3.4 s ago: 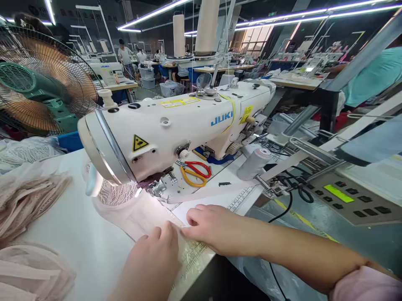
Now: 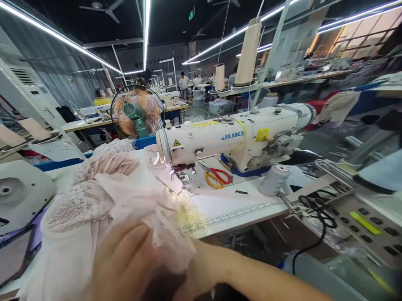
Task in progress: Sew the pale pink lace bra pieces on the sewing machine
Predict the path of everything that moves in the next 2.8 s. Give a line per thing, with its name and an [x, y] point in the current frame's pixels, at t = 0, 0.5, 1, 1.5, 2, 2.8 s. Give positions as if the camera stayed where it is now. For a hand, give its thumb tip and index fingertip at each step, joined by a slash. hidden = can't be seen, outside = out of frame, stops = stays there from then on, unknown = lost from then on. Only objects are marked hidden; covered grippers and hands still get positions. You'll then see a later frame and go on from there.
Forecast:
bundle of pale pink lace bra pieces: [107, 230] [152, 262] [193, 292] outside outside outside

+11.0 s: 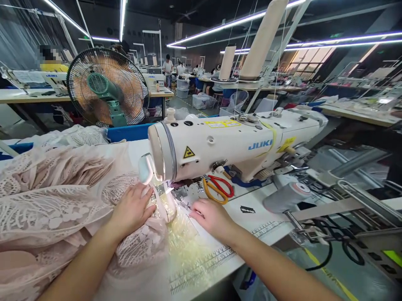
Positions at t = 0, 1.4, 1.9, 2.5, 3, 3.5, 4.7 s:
pale pink lace bra piece: [121, 190] [121, 178] [126, 168] [114, 185] stops
left hand: [152, 204]/[151, 189] [140, 180]/[128, 172] [139, 163]/[131, 160] [162, 199]/[153, 179] [162, 195]/[150, 173] [161, 199]/[153, 181] [164, 204]/[163, 187]
right hand: [190, 213]/[192, 216] [212, 229]/[217, 235] [227, 230]/[232, 235] [254, 224]/[250, 219] [203, 220]/[205, 226] [217, 226]/[222, 232] [213, 226]/[212, 223]

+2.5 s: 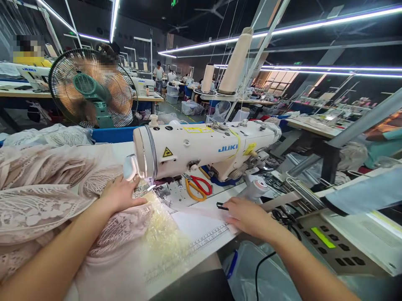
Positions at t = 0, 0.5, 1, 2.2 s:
left hand: [146, 198]/[138, 180] [146, 195]/[136, 174] [145, 198]/[139, 182] [148, 203]/[148, 188]
right hand: [227, 217]/[224, 213] [184, 216]/[186, 221] [196, 221]/[200, 226] [192, 221]/[192, 219]

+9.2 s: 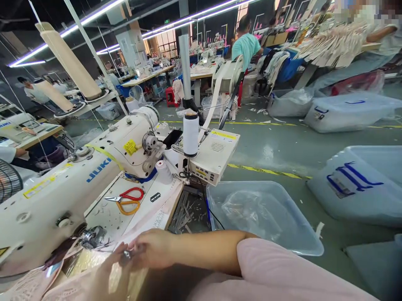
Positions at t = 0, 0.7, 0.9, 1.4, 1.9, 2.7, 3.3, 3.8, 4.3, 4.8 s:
small thread bobbin: [128, 253] [75, 214] [52, 198] [60, 154] [66, 155] [76, 156] hidden hidden hidden hidden
right hand: [132, 240]/[133, 248] [100, 226]/[105, 227] [76, 178]/[69, 166] [65, 128]/[67, 123] [80, 130]/[88, 123] [75, 153]/[84, 156] [80, 150]/[82, 149] [84, 146]/[86, 146] [79, 153]/[81, 153] [84, 149]/[88, 149]

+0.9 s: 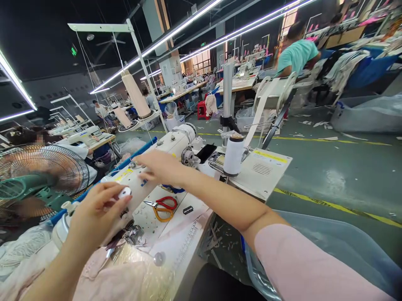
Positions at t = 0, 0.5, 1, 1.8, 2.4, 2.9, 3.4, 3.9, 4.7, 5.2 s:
small thread bobbin: [125, 193] [128, 161] [132, 162] [137, 163] hidden hidden hidden hidden hidden hidden
left hand: [131, 196]/[128, 192] [131, 161]/[128, 157] [140, 159]/[137, 158] [131, 163]/[136, 161] [128, 169]/[133, 170] [125, 171]/[132, 172] stops
right hand: [137, 181]/[133, 170] [133, 141]/[133, 137] [143, 144]/[147, 138] [138, 161]/[142, 163] [137, 158]/[137, 157] [141, 155]/[140, 154] [137, 160]/[137, 160] [141, 157]/[142, 157] [141, 156]/[141, 156] [138, 154]/[139, 157]

